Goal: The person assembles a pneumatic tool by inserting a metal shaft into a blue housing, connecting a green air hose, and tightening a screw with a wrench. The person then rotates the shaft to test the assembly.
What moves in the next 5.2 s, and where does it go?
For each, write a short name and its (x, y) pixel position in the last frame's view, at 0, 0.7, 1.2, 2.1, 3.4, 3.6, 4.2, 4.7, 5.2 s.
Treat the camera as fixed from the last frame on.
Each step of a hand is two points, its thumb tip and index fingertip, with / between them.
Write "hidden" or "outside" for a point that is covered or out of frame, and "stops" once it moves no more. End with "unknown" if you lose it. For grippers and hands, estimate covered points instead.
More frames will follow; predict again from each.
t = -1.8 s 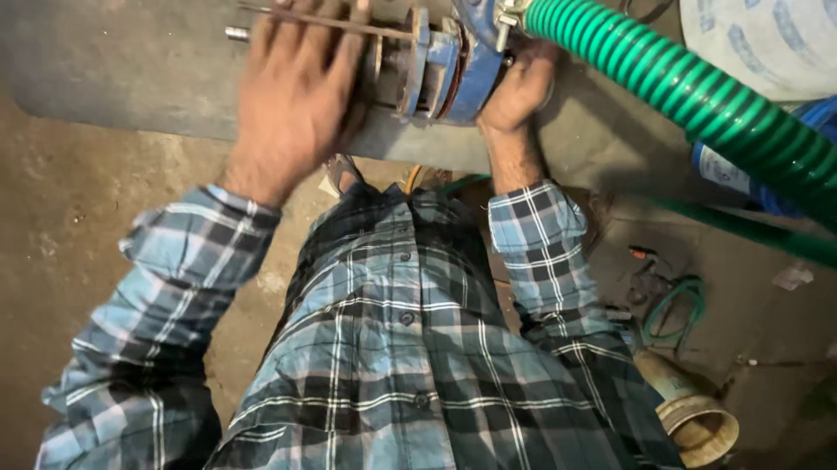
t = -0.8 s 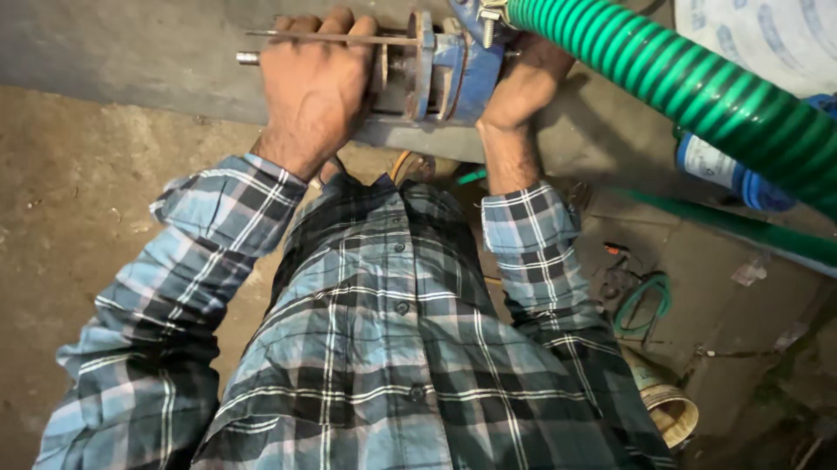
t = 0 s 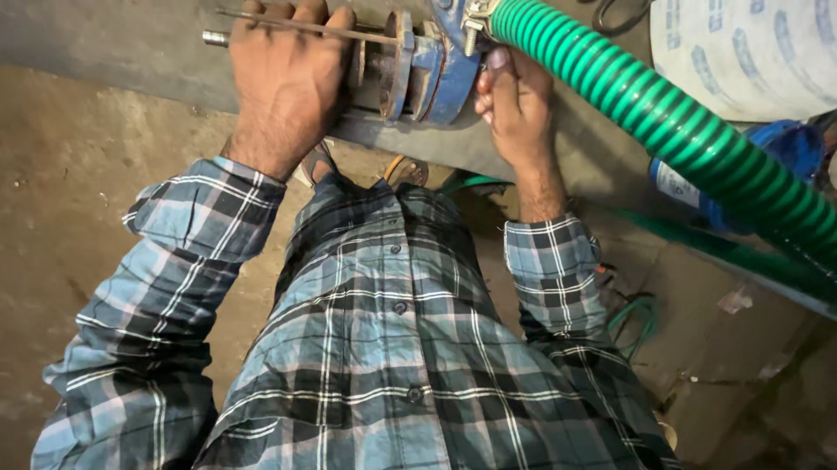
left hand: (329, 53)/(343, 15) (328, 55)/(345, 7) (353, 43)/(355, 25) (349, 45)/(351, 21) (308, 127)/(299, 70) (305, 126)/(295, 73) (295, 146)/(276, 101) (298, 149)/(278, 109) (305, 142)/(285, 95)
right hand: (492, 48)/(482, 71) (504, 43)/(484, 64) (494, 32)/(484, 63) (490, 33)/(486, 64) (536, 117)/(538, 115) (510, 118)/(520, 112) (487, 97)/(502, 85) outside (504, 43)/outside

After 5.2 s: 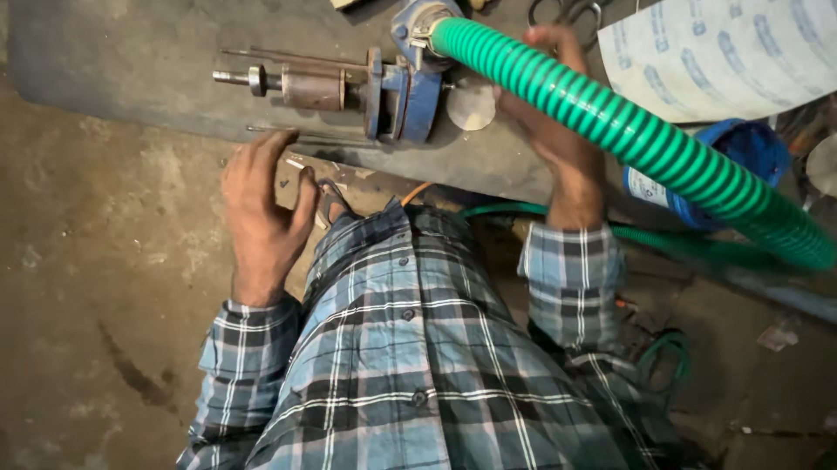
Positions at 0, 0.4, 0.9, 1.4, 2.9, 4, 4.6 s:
small steel bolt: hidden (461, 126) (414, 139) (396, 137) (444, 150) hidden hidden
left hand: (309, 173)/(291, 132) (320, 173)/(309, 128) (285, 191)/(274, 151) (280, 198)/(270, 163) (295, 143)/(289, 111) (297, 151)/(287, 115) (302, 154)/(292, 120)
right hand: (488, 81)/(518, 37) (452, 133)/(457, 113) (419, 143)/(427, 132) (409, 147)/(414, 134) (455, 142)/(447, 160) (492, 143)/(490, 164) (490, 144)/(487, 161)

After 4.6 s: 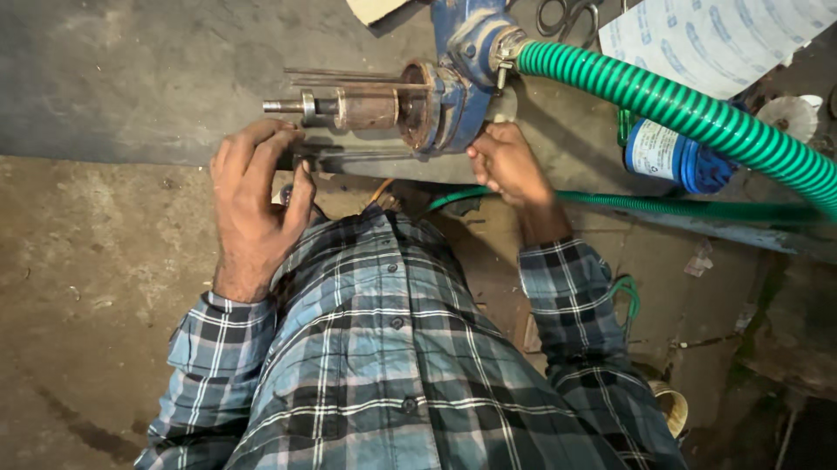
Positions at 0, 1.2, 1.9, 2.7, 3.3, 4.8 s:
left hand: (305, 169)/(293, 135) (301, 164)/(289, 134) (304, 163)/(294, 133) (298, 161)/(286, 132) (333, 155)/(320, 107) (292, 152)/(278, 110)
right hand: (469, 133)/(468, 149) (473, 135)/(467, 158) (477, 138)/(467, 153) (471, 141)/(465, 151) (467, 150)/(460, 142) (479, 152)/(481, 143)

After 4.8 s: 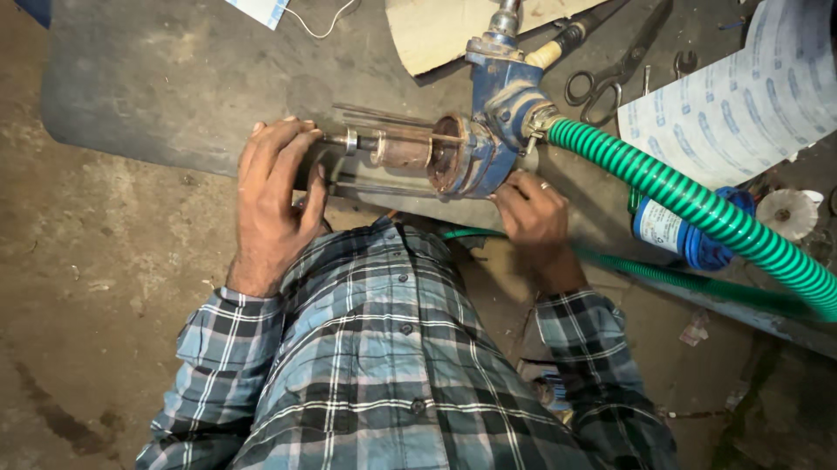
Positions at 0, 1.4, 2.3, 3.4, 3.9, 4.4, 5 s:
left hand: (319, 173)/(314, 134) (306, 186)/(302, 160) (307, 191)/(304, 164) (312, 185)/(306, 158) (312, 186)/(306, 161) (309, 182)/(304, 159) (383, 99)/(381, 63)
right hand: (493, 197)/(496, 188) (489, 194)/(498, 184) (497, 182)/(496, 182) (493, 185)/(493, 194) (526, 148)/(518, 151) (530, 155)/(526, 161) (680, 240)/(690, 216)

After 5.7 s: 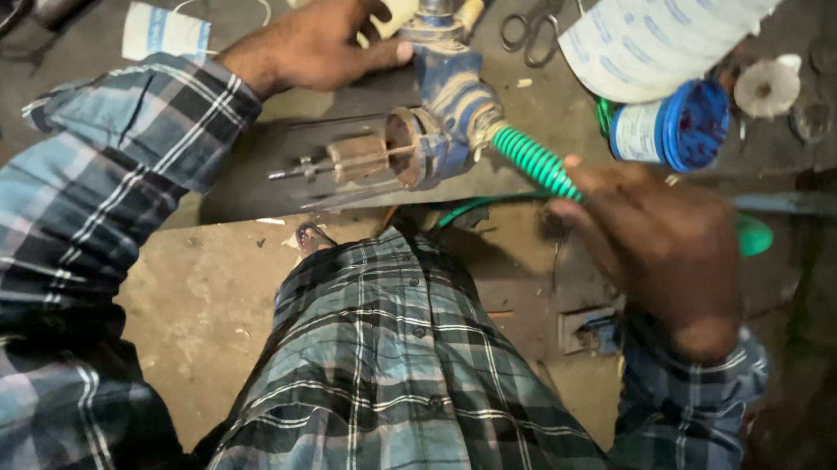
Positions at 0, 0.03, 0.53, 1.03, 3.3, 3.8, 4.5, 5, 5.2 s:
blue pump housing with rotor shaft: (434, 141) (436, 145) (422, 156) (450, 112) (388, 119) (396, 118) (438, 118) (454, 114) (448, 115)
green ribbed hose: (556, 176) (554, 184) (529, 309) (494, 266) (465, 248) stops
small steel bolt: hidden hidden hidden hidden hidden (439, 97) (472, 100) (489, 95) (482, 98)
left hand: (416, 51)/(400, 26) (424, 41)/(409, 20) (497, 11)/(492, 39) (514, 64)/(497, 67) (380, 134)/(344, 90) (385, 138)/(351, 96) (419, 137)/(391, 93) (430, 136)/(405, 91) (426, 139)/(401, 93)
right hand: (566, 216)/(574, 170) (564, 224)/(570, 182) (508, 319)/(518, 297) (464, 253)/(489, 222) unknown

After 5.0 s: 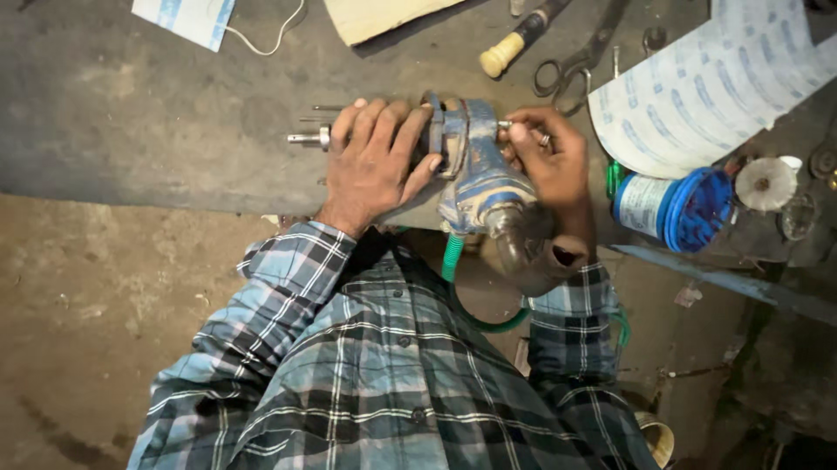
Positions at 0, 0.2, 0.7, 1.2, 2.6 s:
blue pump housing with rotor shaft: (466, 136) (459, 136) (451, 135) stops
small steel bolt: (504, 124) (496, 125) (488, 124) stops
left hand: (438, 153)/(422, 103) (433, 155)/(418, 104) (425, 155)/(412, 105) stops
right hand: (523, 121)/(512, 128) (506, 112)/(500, 139) (499, 109)/(491, 139) (501, 108)/(492, 141) (492, 108)/(485, 140)

